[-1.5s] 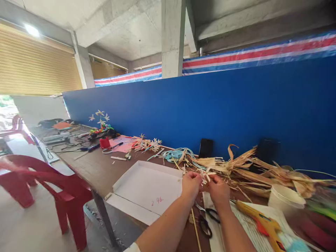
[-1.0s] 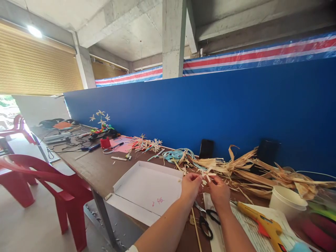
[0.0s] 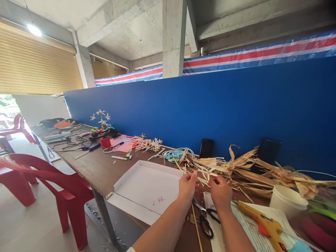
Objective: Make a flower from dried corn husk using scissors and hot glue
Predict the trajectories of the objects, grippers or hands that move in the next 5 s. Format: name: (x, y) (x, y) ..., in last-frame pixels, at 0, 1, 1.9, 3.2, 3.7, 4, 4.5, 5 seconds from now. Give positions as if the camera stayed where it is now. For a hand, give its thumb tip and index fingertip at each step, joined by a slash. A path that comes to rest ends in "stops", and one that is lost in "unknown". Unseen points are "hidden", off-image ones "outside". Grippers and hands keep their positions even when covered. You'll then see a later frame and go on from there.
left hand: (196, 170)/(198, 177) (199, 167)/(200, 175) (200, 168)/(197, 171) (167, 161)/(166, 161) unknown
right hand: (209, 174)/(208, 174) (207, 176)/(206, 174) (203, 176)/(202, 175) stops

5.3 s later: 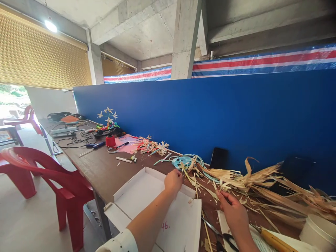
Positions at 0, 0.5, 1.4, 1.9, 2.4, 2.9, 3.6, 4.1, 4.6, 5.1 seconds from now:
small corn husk flower: (219, 186) (223, 189) (222, 188) (227, 187) (230, 189) (219, 188) (218, 187) (216, 188) (214, 186) (212, 179)
left hand: (180, 176)/(180, 177) (216, 191)/(216, 192) (215, 194)/(215, 194) (207, 188)/(208, 189) (201, 183)/(202, 184) (216, 194)/(214, 194) (217, 197)/(215, 195) (216, 196)/(214, 194) (214, 193)/(213, 192) (208, 186)/(205, 185)
right hand: (218, 191)/(218, 193) (225, 191)/(225, 194) (224, 190)/(224, 192) (227, 191)/(226, 192) (230, 191)/(229, 192) (223, 192)/(221, 190) (220, 192)/(218, 191) (219, 192)/(217, 191) (217, 192)/(216, 189) (218, 192)/(217, 188)

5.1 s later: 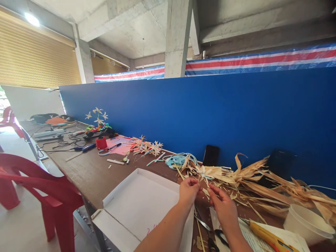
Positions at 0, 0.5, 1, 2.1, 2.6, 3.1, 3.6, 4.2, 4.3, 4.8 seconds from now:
small corn husk flower: (204, 176) (206, 179) (206, 179) (215, 182) (225, 182) (235, 182) (250, 186) hidden hidden hidden
left hand: (200, 183)/(198, 182) (177, 173)/(176, 171) (176, 174)/(175, 171) (178, 171)/(178, 168) (197, 178)/(199, 180) (206, 189)/(207, 190) (208, 191)/(208, 195) (205, 193)/(204, 196) (204, 192)/(204, 194) (201, 191)/(201, 192)
right hand: (210, 188)/(209, 184) (211, 188)/(210, 185) (211, 188)/(210, 186) (217, 186)/(216, 185) unknown

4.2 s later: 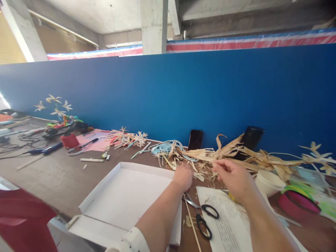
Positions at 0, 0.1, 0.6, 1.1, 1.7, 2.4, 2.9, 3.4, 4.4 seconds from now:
black-handled scissors: (200, 211) (200, 211) (199, 212) (203, 215) (204, 219) (198, 214) stops
long pale corn husk strip: hidden hidden hidden hidden (196, 159) (193, 161) (193, 159) (193, 162) (202, 164)
left hand: (192, 175)/(191, 178) (191, 174)/(191, 176) (188, 174)/(187, 175) (189, 166)/(190, 167) (188, 162)/(190, 157) (187, 162)/(189, 160) (186, 162)/(188, 160) (185, 163)/(187, 160) (194, 166)/(197, 163)
right hand: (214, 165)/(212, 164) (211, 179)/(210, 182) (215, 215)/(208, 207) (224, 217)/(215, 211) (224, 223)/(218, 220) unknown

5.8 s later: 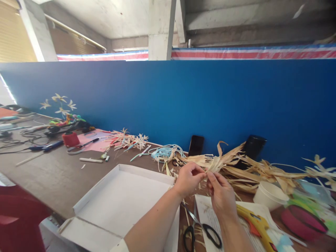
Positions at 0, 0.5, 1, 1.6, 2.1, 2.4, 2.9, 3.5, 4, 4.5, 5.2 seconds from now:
long pale corn husk strip: (210, 170) (209, 174) (210, 171) (199, 180) (194, 181) (195, 180) (198, 178) (196, 177) (195, 177) (196, 178) (215, 174)
left hand: (207, 174)/(203, 174) (210, 178)/(203, 177) (208, 177)/(202, 177) (200, 180)/(196, 180) (198, 180)/(191, 178) (197, 181)/(194, 181) (199, 178)/(196, 180) (198, 174)/(198, 174) (196, 171)/(192, 173) (194, 167)/(191, 172) (182, 159)/(181, 164)

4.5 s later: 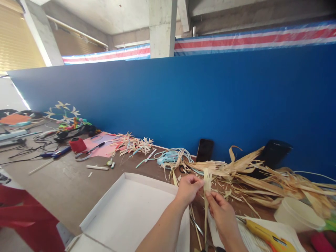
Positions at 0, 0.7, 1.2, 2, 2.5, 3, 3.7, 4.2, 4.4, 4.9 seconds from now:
long pale corn husk strip: (207, 192) (230, 190) (244, 195) (227, 193) (222, 192) (217, 191) (228, 193) (224, 191) (219, 189) (205, 189)
left hand: (205, 180)/(202, 185) (191, 170)/(189, 174) (190, 167)/(187, 171) (196, 179)/(197, 183) (201, 184)/(201, 187) (202, 187)/(201, 186) (203, 184)/(200, 188) (200, 184)/(204, 189) (201, 183)/(206, 180) (206, 183)/(206, 184)
right hand: (207, 192)/(204, 193) (226, 191)/(229, 193) (242, 193)/(243, 193) (226, 191)/(226, 194) unknown

